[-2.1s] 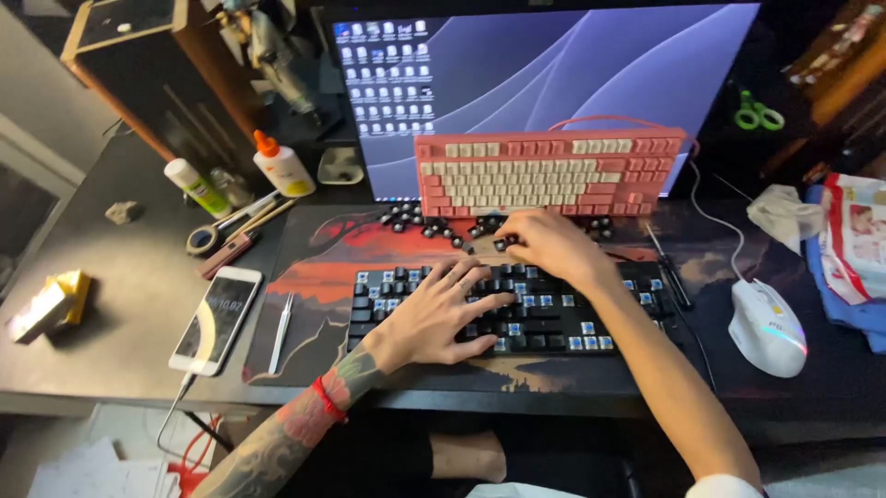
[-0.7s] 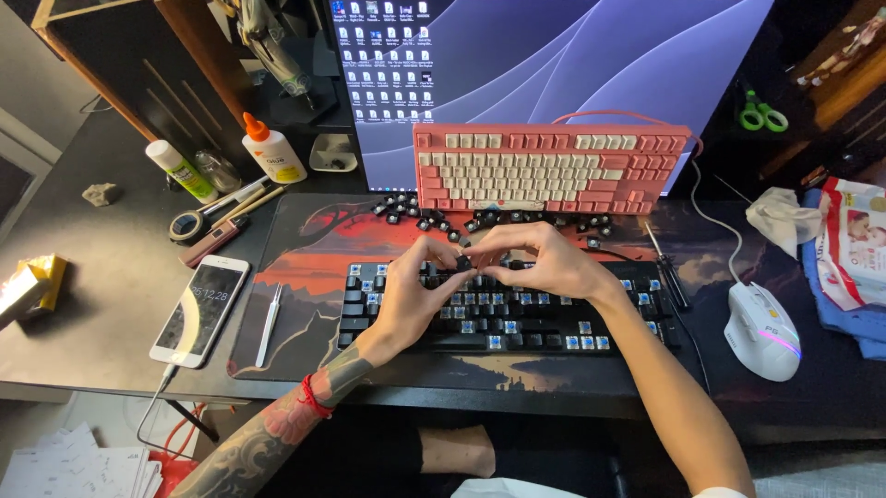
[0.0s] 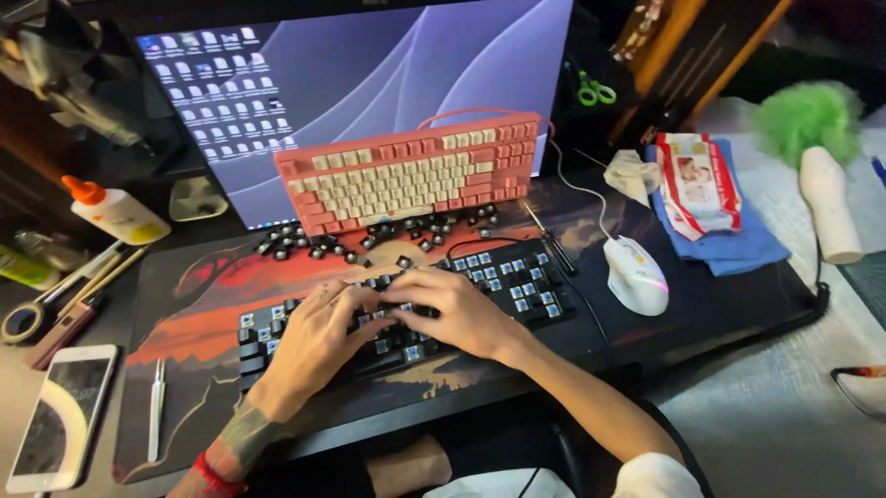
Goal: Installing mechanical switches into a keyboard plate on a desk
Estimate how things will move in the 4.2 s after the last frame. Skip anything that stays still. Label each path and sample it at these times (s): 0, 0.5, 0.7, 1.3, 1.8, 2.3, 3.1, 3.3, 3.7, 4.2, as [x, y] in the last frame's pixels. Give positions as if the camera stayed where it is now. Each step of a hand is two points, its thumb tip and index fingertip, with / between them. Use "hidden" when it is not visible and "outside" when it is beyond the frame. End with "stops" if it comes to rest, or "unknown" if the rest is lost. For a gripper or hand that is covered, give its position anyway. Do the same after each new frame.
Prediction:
black keycap: [382, 297] [531, 284] [530, 287] [525, 288] [531, 282] [530, 277] hidden hidden hidden hidden
black keycap: hidden hidden hidden hidden hidden hidden [473, 222] [471, 224] [468, 211] [464, 199]
left hand: [388, 316]/[380, 296] [362, 308]/[356, 304] [367, 310]/[355, 308] [365, 309]/[351, 314] [365, 313]/[352, 308] [364, 311]/[352, 309] stops
right hand: [393, 312]/[377, 301] [538, 289]/[532, 285] [539, 291]/[532, 290] [531, 298]/[531, 294] [533, 298]/[534, 295] [527, 293]/[538, 298] [477, 235]/[476, 225] [473, 234]/[468, 222] [463, 223]/[454, 205] [464, 212]/[464, 189]

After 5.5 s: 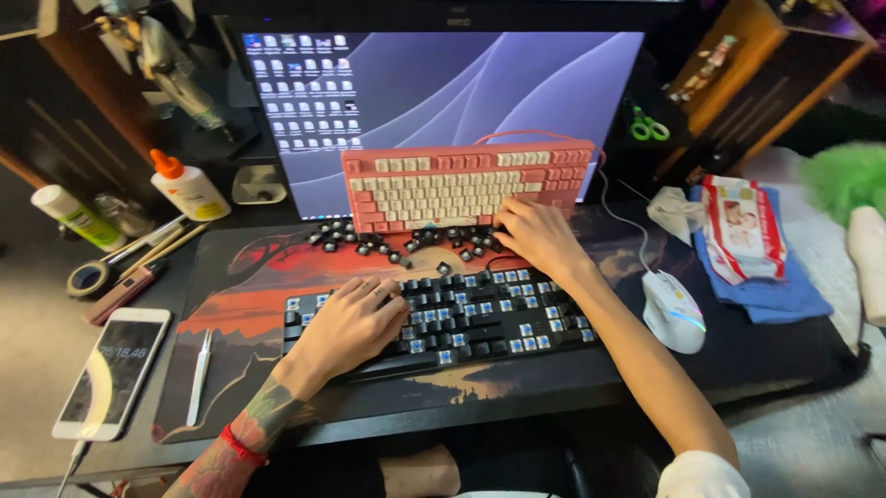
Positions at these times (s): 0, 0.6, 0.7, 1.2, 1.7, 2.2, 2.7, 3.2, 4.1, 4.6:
black keycap: [500, 228] [502, 232] [505, 229] [515, 235] [585, 269] [582, 277] [581, 280] [580, 278] hidden hidden
right hand: [496, 233]/[500, 227] [503, 243]/[500, 232] [504, 241]/[500, 227] [518, 246]/[516, 225] [591, 277]/[581, 256] [588, 286]/[582, 278] [589, 287]/[585, 277] [588, 273]/[583, 266] [525, 254]/[518, 247] [517, 246]/[506, 241]

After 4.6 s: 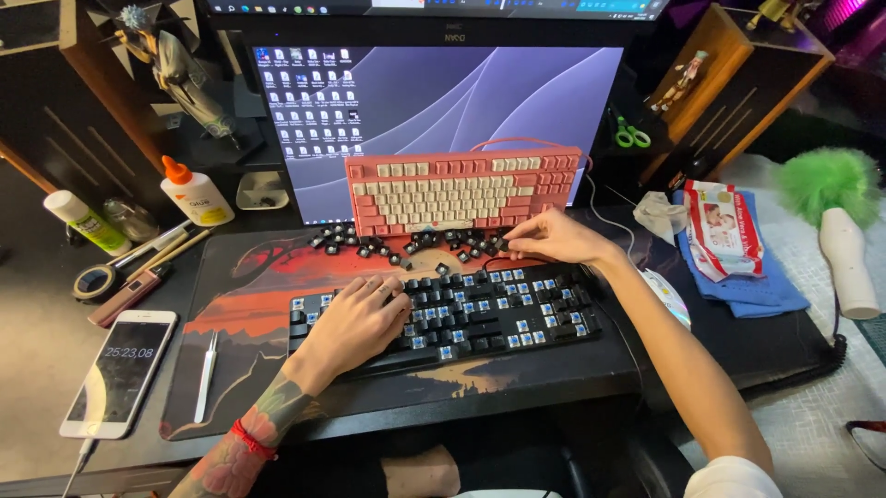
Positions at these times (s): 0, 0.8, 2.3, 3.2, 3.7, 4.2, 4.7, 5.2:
black keycap: [503, 243] [516, 251] [521, 276] [522, 282] stops
right hand: [511, 246]/[500, 242] [516, 258]/[510, 244] [523, 279]/[519, 278] [526, 291]/[520, 281] stops

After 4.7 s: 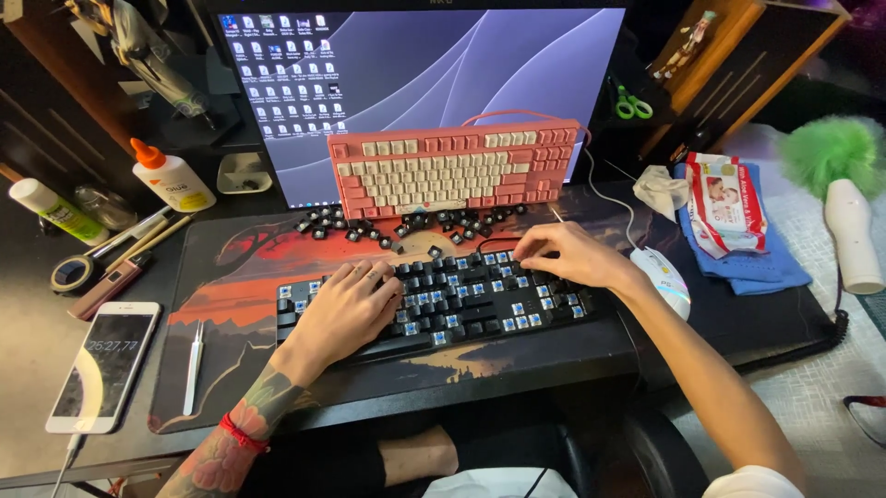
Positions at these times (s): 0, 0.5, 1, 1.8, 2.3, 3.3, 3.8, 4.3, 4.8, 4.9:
left hand: [399, 295]/[390, 295] [399, 294]/[390, 296] [398, 296]/[391, 292] [397, 296]/[391, 294] [400, 296]/[394, 289] [399, 297]/[393, 291] [400, 279]/[394, 265] [412, 229]/[402, 201] [416, 227]/[400, 195] [417, 227]/[399, 194]
right hand: [524, 265]/[515, 260] [526, 272]/[514, 263] [526, 273]/[523, 269] [534, 276]/[526, 274] [641, 288]/[652, 250] [646, 294]/[649, 258] [616, 271]/[615, 273] [444, 223]/[435, 196] stops

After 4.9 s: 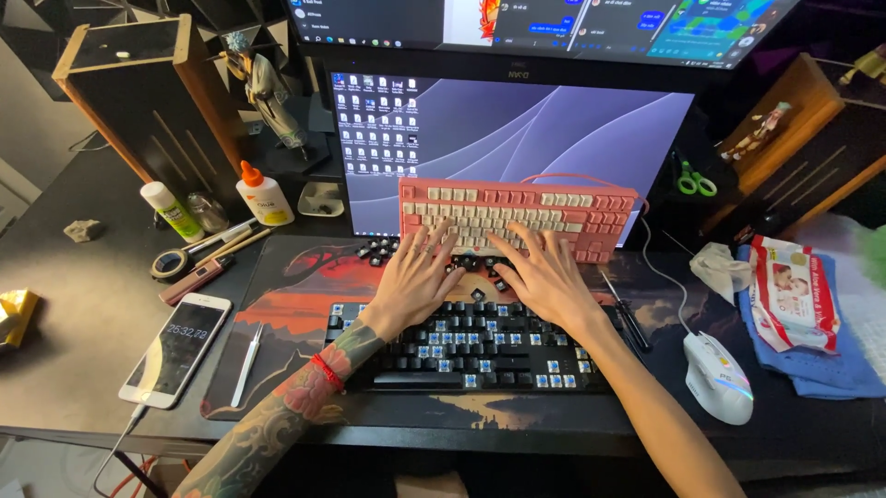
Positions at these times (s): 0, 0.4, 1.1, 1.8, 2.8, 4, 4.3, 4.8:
left hand: [469, 271]/[457, 238] [473, 270]/[465, 233] [464, 276]/[453, 241] [464, 313]/[458, 282] [452, 374]/[456, 314] stops
right hand: [498, 267]/[493, 240] [498, 264]/[496, 233] [525, 271]/[525, 252] [542, 272]/[546, 256] [691, 375]/[697, 340] [695, 383]/[689, 348] stops

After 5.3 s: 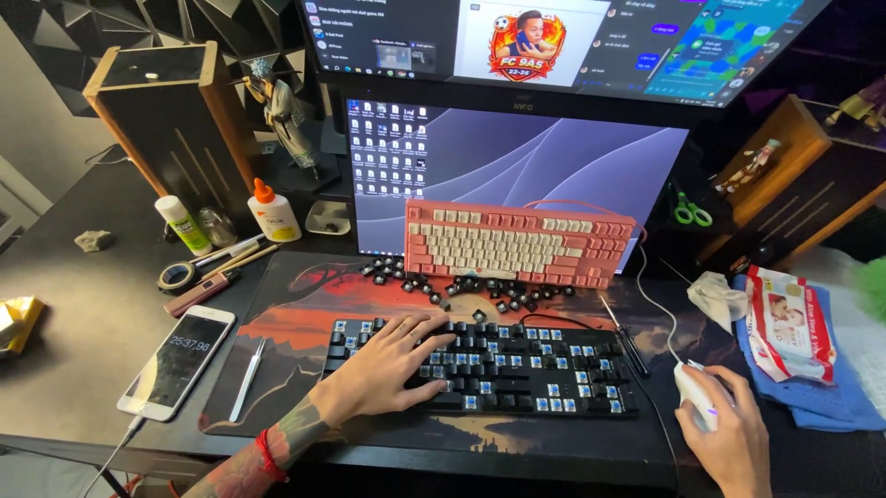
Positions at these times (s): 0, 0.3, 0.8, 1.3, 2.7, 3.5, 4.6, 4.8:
black keycap: hidden hidden hidden [507, 291] [491, 293] [603, 349] [503, 351] [499, 341]
left hand: [446, 386]/[456, 334] [446, 385]/[456, 334] [445, 385]/[453, 336] [437, 381]/[448, 343] [404, 332]/[407, 331] [408, 339]/[407, 340] stops
right hand: [687, 407]/[687, 369] [688, 403]/[687, 369] [679, 388]/[688, 363] [509, 300]/[505, 285] [494, 302]/[488, 283] [605, 358]/[600, 345] [511, 356]/[505, 351] [505, 345]/[500, 341]

